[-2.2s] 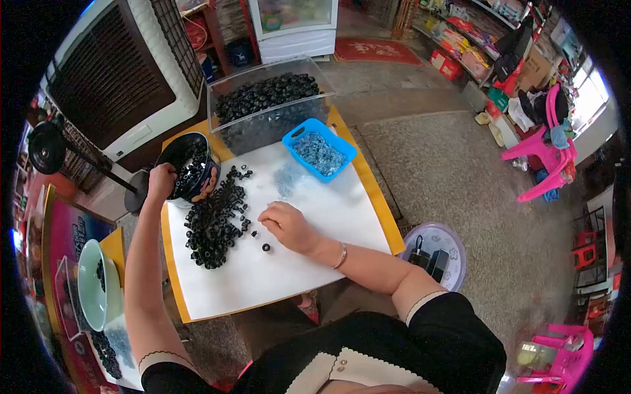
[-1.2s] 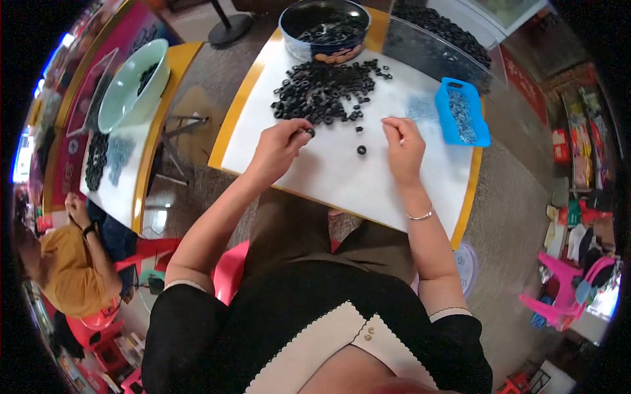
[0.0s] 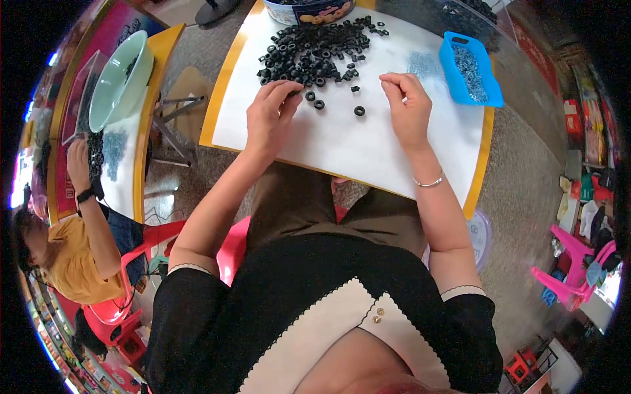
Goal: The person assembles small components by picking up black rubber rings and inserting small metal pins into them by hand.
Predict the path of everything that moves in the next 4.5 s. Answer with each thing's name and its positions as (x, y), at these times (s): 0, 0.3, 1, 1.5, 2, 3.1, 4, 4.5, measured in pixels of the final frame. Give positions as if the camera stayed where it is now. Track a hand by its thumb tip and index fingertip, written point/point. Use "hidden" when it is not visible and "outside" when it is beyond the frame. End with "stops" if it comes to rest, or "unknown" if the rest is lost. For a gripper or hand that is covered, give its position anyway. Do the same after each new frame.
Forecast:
black rubber ring: hidden hidden (307, 124) (296, 114) (290, 117) (315, 121) (316, 125) (306, 111)
left hand: (298, 97)/(301, 86) (309, 117)/(313, 107) (301, 128)/(311, 112) (287, 118)/(300, 100) (278, 118)/(294, 104) (304, 123)/(320, 110) (305, 123)/(323, 114) (296, 115)/(312, 104)
right hand: (387, 83)/(384, 78) (388, 87)/(385, 83) (389, 86)/(386, 83) (393, 83)/(391, 79) (425, 78)/(425, 73) (340, 125)/(336, 119) (389, 102)/(391, 106) (374, 104)/(376, 94)

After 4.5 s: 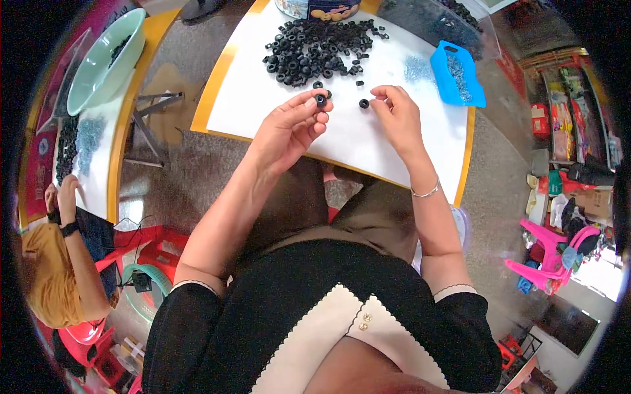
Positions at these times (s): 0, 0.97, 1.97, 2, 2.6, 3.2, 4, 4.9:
black rubber ring: (319, 99) (320, 103) (331, 108) (331, 108) (328, 108) (330, 109) (327, 111) (333, 116)
small black plastic piece: (360, 83) (357, 76) (337, 109) (336, 110) (336, 109) (334, 111) (331, 112) (336, 120)
left hand: (311, 102)/(324, 94) (312, 104)/(326, 97) (327, 112)/(331, 99) (328, 112)/(331, 100) (324, 111)/(332, 100) (328, 111)/(335, 101) (322, 107)/(330, 102) (331, 116)/(339, 111)
right hand: (375, 101)/(376, 92) (367, 88)/(362, 80) (343, 113)/(342, 105) (343, 113)/(342, 105) (341, 116)/(343, 107) (342, 117)/(343, 111) (337, 117)/(338, 107) (342, 125)/(343, 113)

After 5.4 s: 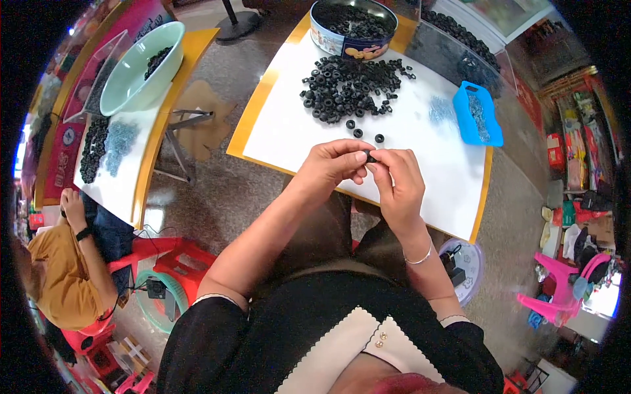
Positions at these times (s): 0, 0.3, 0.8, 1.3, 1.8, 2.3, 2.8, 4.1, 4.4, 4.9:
black rubber ring: (367, 156) (368, 158) (371, 161) (374, 160) hidden hidden hidden hidden hidden (377, 163)
left hand: (362, 153)/(370, 149) (362, 155)/(371, 150) (366, 156)/(375, 154) (368, 155)/(377, 152) (374, 160)/(381, 158) (370, 154)/(380, 155) (374, 154)/(383, 158) (397, 183)/(397, 204) (400, 189)/(402, 197) (369, 152)/(380, 168)
right hand: (375, 165)/(378, 155) (375, 167)/(376, 156) (379, 169)/(380, 157) (380, 171)/(383, 160) (378, 171)/(379, 160) (377, 166)/(377, 151) (376, 166)/(373, 148) (401, 170)/(378, 175) (399, 174)/(378, 181) (383, 170)/(383, 156)

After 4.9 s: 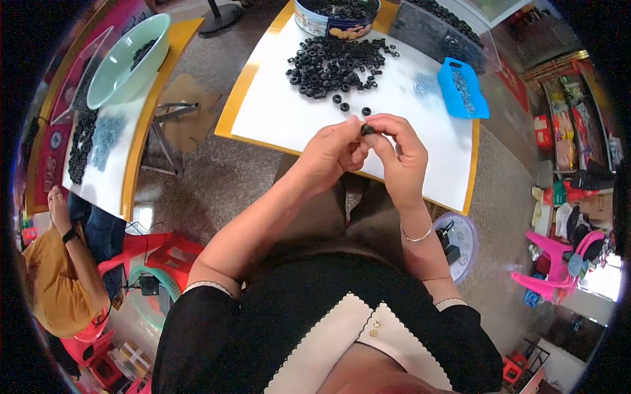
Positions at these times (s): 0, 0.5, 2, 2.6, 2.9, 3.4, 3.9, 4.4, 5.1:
black rubber ring: (366, 130) (368, 130) hidden hidden (363, 130) (364, 130) (363, 129) (358, 127) (351, 125)
left hand: (358, 119)/(369, 135) (365, 130)/(373, 130) (364, 138)/(370, 153) (355, 131)/(361, 147) (354, 124)/(365, 135) (358, 126)/(369, 128) (360, 126)/(367, 134) (366, 140)/(361, 166) (356, 121)/(367, 137)
right hand: (372, 136)/(371, 123) (378, 135)/(378, 124) (372, 138)/(387, 148) (366, 138)/(376, 142) (371, 134)/(373, 128) (375, 136)/(377, 124) (373, 138)/(374, 128) (361, 158)/(375, 153) (357, 144)/(360, 125)

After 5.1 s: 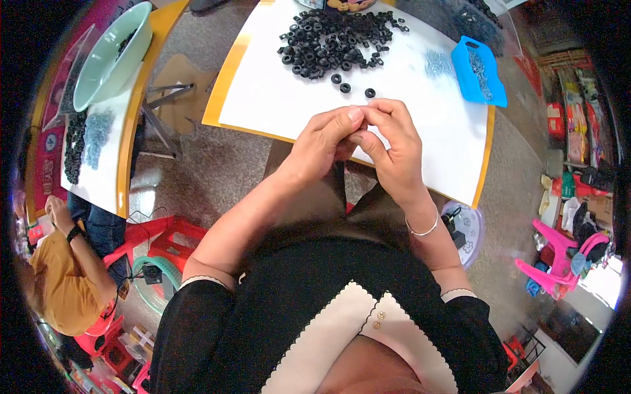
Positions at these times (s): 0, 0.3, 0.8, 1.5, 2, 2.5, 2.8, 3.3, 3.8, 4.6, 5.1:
black rubber ring: (350, 112) (345, 110) (346, 113) (353, 110) (388, 110) (362, 125) (350, 132) (376, 127) hidden hidden hidden
left hand: (355, 106)/(369, 125) (324, 88)/(358, 117) (332, 93)/(348, 123) (344, 100)/(367, 98) (344, 102)/(369, 107) (348, 115)/(370, 127) (337, 103)/(366, 111) (365, 114)/(378, 127) (390, 143)/(389, 163) (399, 162)/(390, 176) (378, 124)/(388, 136)
right hand: (356, 134)/(360, 110) (366, 116)/(357, 95) (357, 116)/(346, 97) (353, 126)/(350, 92) (380, 122)/(381, 96) (340, 150)/(340, 134) (349, 140)/(351, 124) (381, 138)/(384, 122) (385, 151)/(391, 140) (401, 134)/(375, 142) (378, 133)/(379, 117)

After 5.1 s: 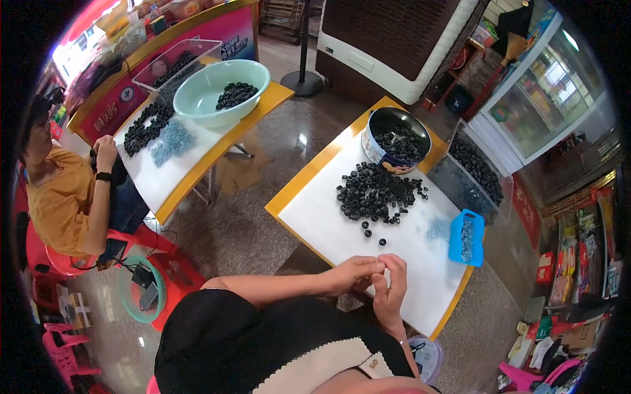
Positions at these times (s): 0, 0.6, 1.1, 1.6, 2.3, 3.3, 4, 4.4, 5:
black rubber ring: hidden (382, 265) hidden hidden hidden (374, 244) (372, 241) stops
left hand: (380, 264)/(384, 274) (380, 259)/(382, 271) (378, 264)/(374, 275) (378, 266)/(370, 275) (367, 243)/(363, 257) (373, 248)/(377, 246) (367, 234)/(375, 240) stops
right hand: (378, 271)/(383, 260) (387, 268)/(388, 263) (379, 268)/(386, 276) (377, 266)/(386, 274) (373, 249)/(378, 254) (379, 247)/(381, 254) (384, 246)/(386, 241) stops

